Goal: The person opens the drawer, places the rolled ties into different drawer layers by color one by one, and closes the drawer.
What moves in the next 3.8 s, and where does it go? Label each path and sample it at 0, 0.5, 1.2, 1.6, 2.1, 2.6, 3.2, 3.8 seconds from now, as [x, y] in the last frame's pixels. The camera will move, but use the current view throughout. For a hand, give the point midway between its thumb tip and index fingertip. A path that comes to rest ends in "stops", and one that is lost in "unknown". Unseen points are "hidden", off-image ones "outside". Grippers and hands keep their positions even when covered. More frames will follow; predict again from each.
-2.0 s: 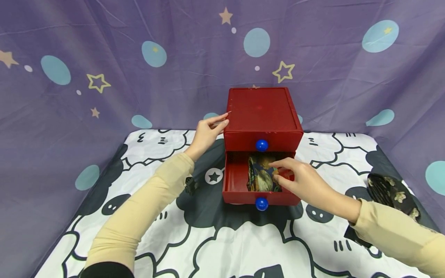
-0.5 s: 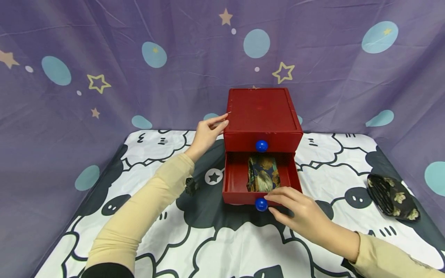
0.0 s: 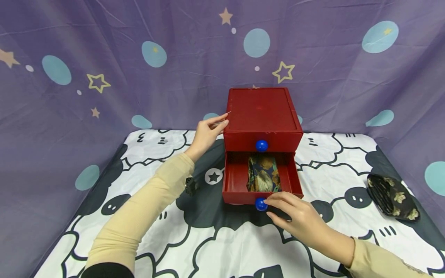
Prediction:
red drawer with blue knob: [262, 184] [262, 184] [262, 184] [262, 184] [262, 181] [261, 177] [261, 172] [261, 168]
multicolored patterned rolled tie: [264, 174] [264, 174] [264, 174] [264, 174] [264, 171] [263, 168] [263, 164] [263, 159]
right hand: [260, 209] [258, 210] [255, 209] [254, 208] [254, 203] [253, 195] [251, 187] [253, 180]

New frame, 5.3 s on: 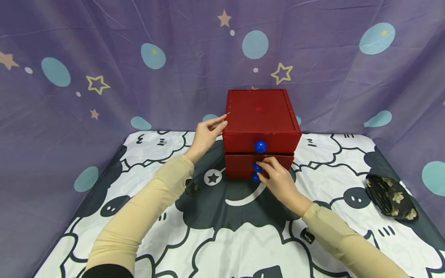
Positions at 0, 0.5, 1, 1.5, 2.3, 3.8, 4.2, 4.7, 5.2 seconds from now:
right hand: [252, 168] [252, 167] [251, 166] [251, 165] [255, 167] [254, 177] [253, 177] stops

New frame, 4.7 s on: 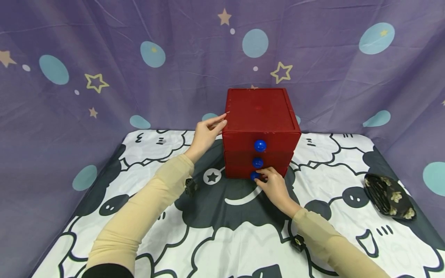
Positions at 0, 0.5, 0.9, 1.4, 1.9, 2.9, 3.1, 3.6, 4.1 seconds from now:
red drawer with blue knob: [256, 173] [256, 173] [256, 173] [256, 173] [256, 174] [257, 177] [257, 178] [257, 180] [257, 182]
right hand: [250, 176] [249, 176] [248, 176] [249, 176] [249, 178] [249, 184] [250, 186] [250, 190] [250, 194]

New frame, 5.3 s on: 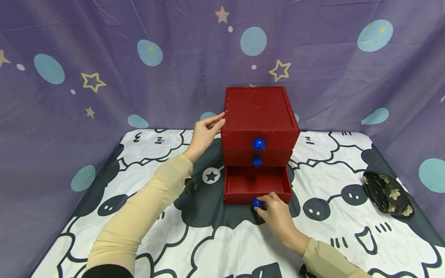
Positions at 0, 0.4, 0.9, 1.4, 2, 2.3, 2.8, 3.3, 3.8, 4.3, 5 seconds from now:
right hand: [251, 205] [251, 209] [252, 212] [252, 214] [251, 215] [253, 215] [255, 214] [265, 213] [280, 208] [295, 203] [311, 194]

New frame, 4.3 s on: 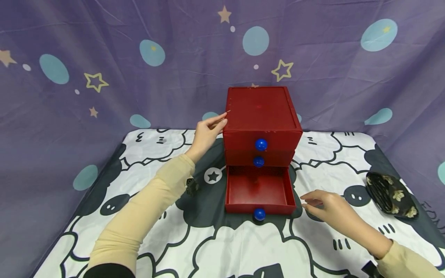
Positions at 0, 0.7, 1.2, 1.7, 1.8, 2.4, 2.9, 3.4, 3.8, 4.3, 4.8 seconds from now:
right hand: [297, 204] [314, 195] [326, 189] [339, 184] [342, 183] [356, 179] [370, 176] [381, 177] [387, 180] [395, 182] [394, 185]

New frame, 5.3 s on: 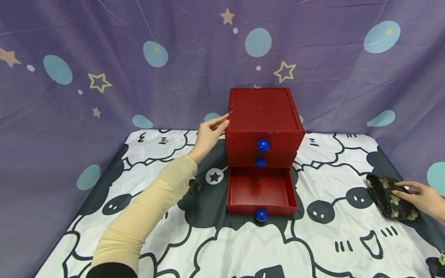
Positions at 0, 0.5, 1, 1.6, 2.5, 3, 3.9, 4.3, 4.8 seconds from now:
black floral rolled tie: [393, 197] [392, 197] [391, 197] [390, 197] [390, 195] [383, 192] [364, 190] [352, 190] [340, 191]
right hand: [390, 188] [387, 188] [385, 188] [385, 186] [382, 178] [375, 177] [353, 176] [342, 175] [329, 177]

